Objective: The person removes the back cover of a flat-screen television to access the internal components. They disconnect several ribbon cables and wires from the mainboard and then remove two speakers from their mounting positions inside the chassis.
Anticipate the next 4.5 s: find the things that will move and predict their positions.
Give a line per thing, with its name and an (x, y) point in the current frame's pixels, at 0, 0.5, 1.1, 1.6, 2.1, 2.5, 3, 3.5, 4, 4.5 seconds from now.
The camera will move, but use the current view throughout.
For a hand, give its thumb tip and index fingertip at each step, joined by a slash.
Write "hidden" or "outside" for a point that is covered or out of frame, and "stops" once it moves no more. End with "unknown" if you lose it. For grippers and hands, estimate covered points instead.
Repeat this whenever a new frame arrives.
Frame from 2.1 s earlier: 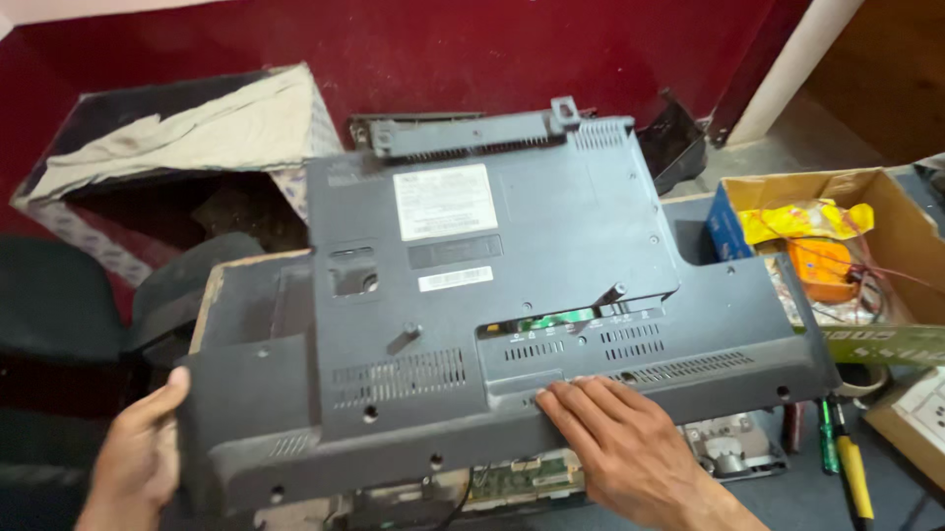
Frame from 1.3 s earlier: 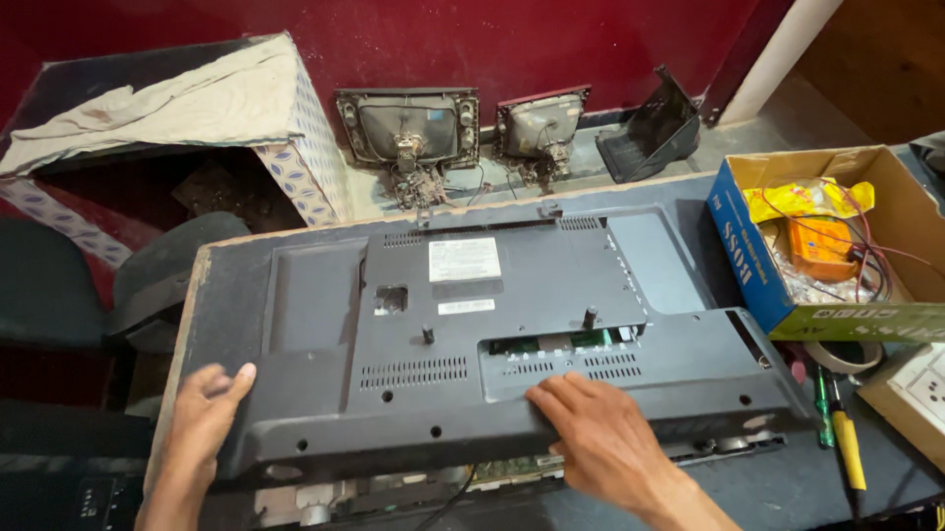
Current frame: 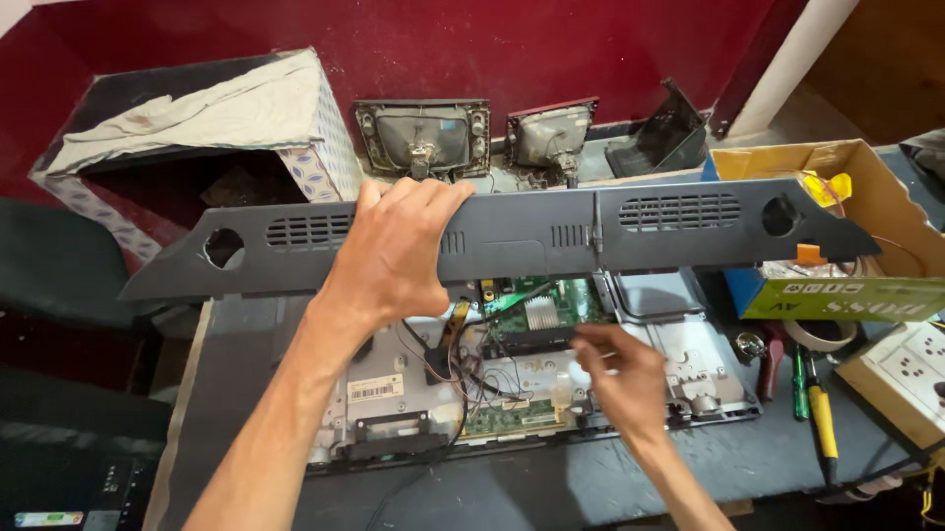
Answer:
dark grey plastic TV back cover: (502, 229) (500, 216) (502, 195) (508, 181) (508, 193) (505, 206) (520, 192) (535, 188) (525, 184) (512, 177)
thin black wire: (539, 369) (488, 349) (598, 333) (569, 366) (564, 369) (615, 337) (619, 357) (606, 377) (598, 363) (585, 373)
left hand: (435, 280)/(464, 190) (437, 264)/(467, 178) (442, 239)/(473, 157) (441, 221)/(473, 146) (438, 242)/(468, 156) (445, 257)/(466, 168) (449, 252)/(480, 169) (481, 248)/(494, 172) (471, 240)/(489, 172) (468, 238)/(484, 167)
right hand: (579, 347)/(579, 327) (504, 318)/(491, 322) (705, 293)/(677, 283) (640, 374)/(627, 356) (626, 378)/(622, 361) (657, 362)/(657, 350) (662, 368)/(659, 353) (653, 353)/(661, 334) (641, 352)/(638, 344) (625, 370)/(622, 365)

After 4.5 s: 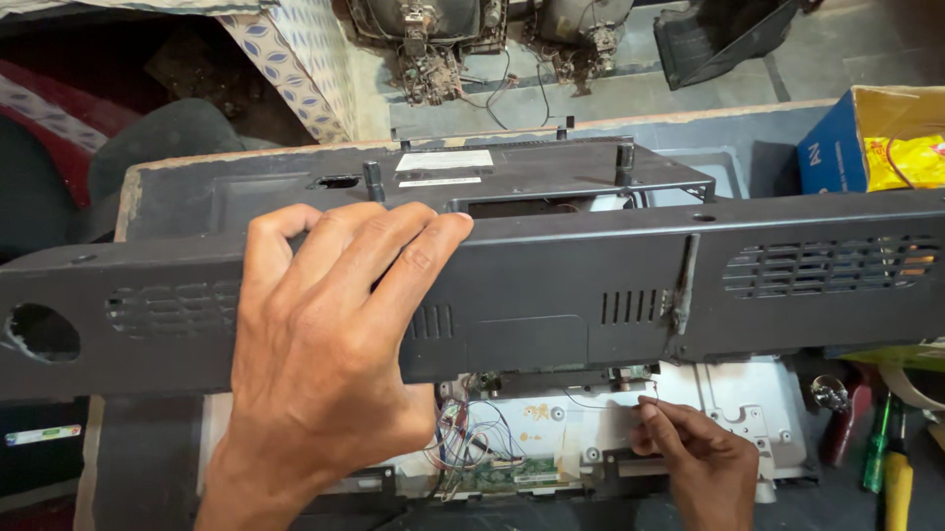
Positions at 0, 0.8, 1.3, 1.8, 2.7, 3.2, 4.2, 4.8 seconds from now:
dark grey plastic TV back cover: (509, 233) (522, 210) (523, 190) (532, 172) (529, 218) (528, 226) (532, 220) (512, 208)
thin black wire: (598, 406) (616, 388) (608, 392) (611, 391) (616, 422) (611, 393) (592, 395) (592, 395)
left hand: (423, 340)/(453, 222) (472, 321)/(447, 195) (396, 285)/(446, 127) (420, 254)/(466, 109) (434, 323)/(461, 205) (448, 333)/(457, 224) (411, 338)/(461, 211) (418, 295)/(445, 156)
right hand: (651, 414)/(647, 401) (653, 407)/(650, 394) (641, 395)/(651, 377) (651, 388)/(654, 378) (681, 375)/(685, 364) (673, 386)/(675, 375) (779, 391)/(866, 362) (785, 260)/(859, 151)

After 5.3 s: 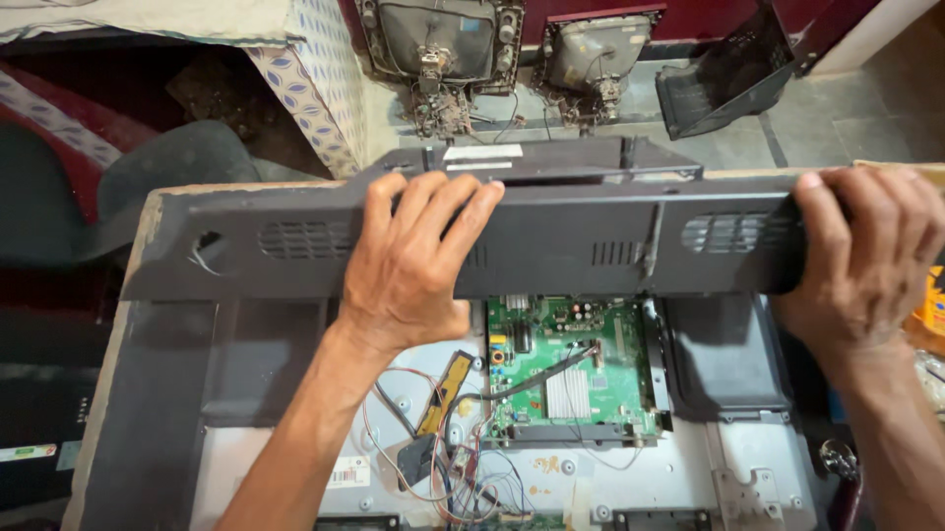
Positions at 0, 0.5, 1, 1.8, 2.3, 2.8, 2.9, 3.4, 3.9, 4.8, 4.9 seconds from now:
dark grey plastic TV back cover: (539, 209) (519, 229) (509, 233) (503, 238) stops
thin black wire: (613, 466) (613, 466) (613, 466) (603, 478) (636, 468) (644, 448) (644, 448) (643, 445) (612, 463) (487, 467) (484, 475)
left hand: (453, 284)/(491, 186) (448, 296)/(492, 224) (446, 312)/(497, 247) (461, 329)/(488, 244) (459, 333)/(480, 242) (458, 341)/(465, 248) (458, 342)/(464, 251) (465, 355)/(458, 285) (445, 419)/(419, 368) (468, 486)/(476, 446) (457, 484)/(463, 440)
right hand: (769, 227)/(810, 181) (706, 280)/(727, 226) (699, 320)/(721, 248) (622, 469)/(637, 460) (664, 458)/(670, 451) (672, 442)/(671, 426) (670, 437)/(676, 424) (669, 437)/(682, 427) (669, 447)/(682, 421) (522, 462)/(538, 429) (521, 461)/(535, 428)

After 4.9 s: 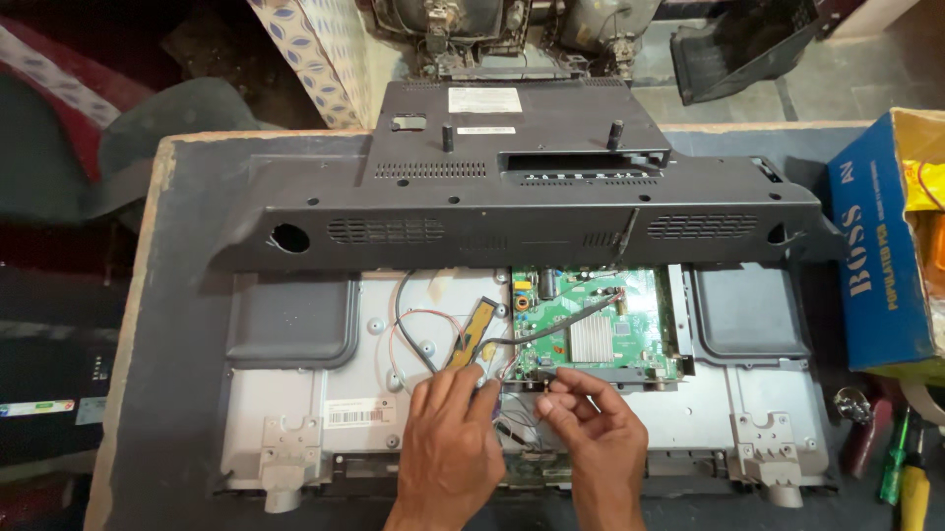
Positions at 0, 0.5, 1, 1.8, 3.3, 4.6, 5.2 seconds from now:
thin black wire: (524, 401) (566, 397) (736, 471) (522, 443) (559, 449) (539, 427) (536, 419)
left hand: (487, 421)/(494, 379) (489, 397)/(496, 350) (475, 354)/(487, 329) (481, 348)/(492, 326) (519, 466)/(491, 442) (507, 381)/(511, 379) (510, 370)/(511, 371)
right hand: (546, 404)/(560, 374) (612, 404)/(635, 376) (852, 477)/(876, 456) (550, 440)/(548, 420) (651, 437)/(652, 413) (578, 385)/(576, 370) (572, 370)/(569, 356)

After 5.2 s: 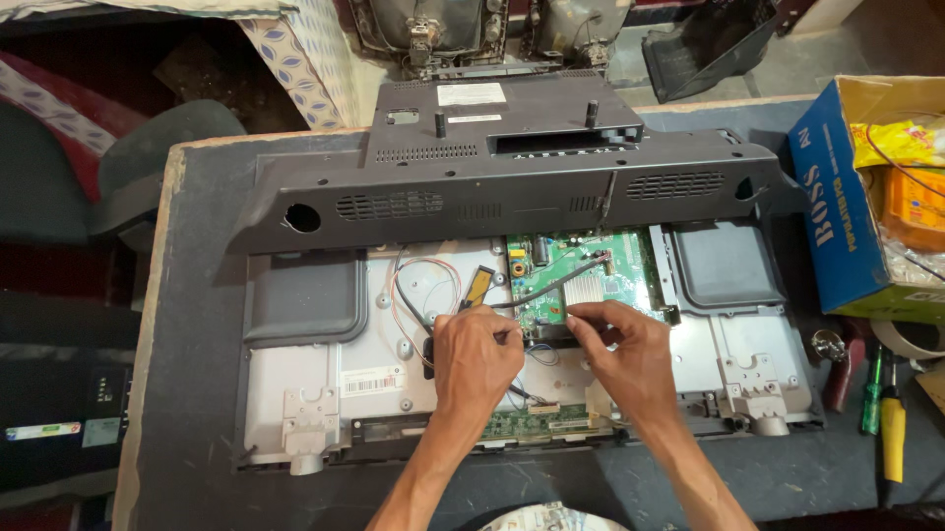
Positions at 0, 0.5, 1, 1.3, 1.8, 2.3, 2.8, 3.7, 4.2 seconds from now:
right hand: (572, 323)/(568, 311) (560, 317)/(558, 306) (542, 313)/(542, 306) (537, 318)/(542, 309) (534, 319)/(539, 309) (532, 319)/(535, 305) (531, 323)/(536, 306) (533, 310)/(534, 296) (553, 305)/(563, 289)

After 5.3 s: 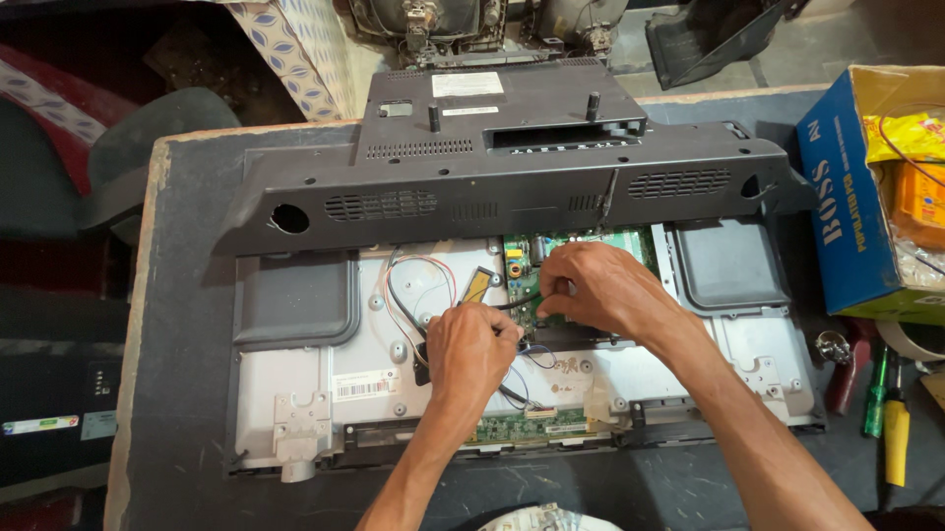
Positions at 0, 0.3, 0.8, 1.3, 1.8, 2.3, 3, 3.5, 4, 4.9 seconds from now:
left hand: (509, 328)/(511, 342) (512, 328)/(510, 337) (504, 330)/(505, 339) (503, 332)/(500, 341) (500, 334)/(491, 344) (505, 332)/(496, 331) (499, 330)/(504, 333) stops
right hand: (546, 313)/(556, 298) (539, 315)/(551, 302) (536, 320)/(543, 306) (529, 324)/(538, 308) (521, 319)/(522, 304) (513, 313)/(518, 313) (530, 322)/(539, 306) (530, 326)/(539, 308) (528, 324)/(535, 306) (556, 328)/(567, 317)

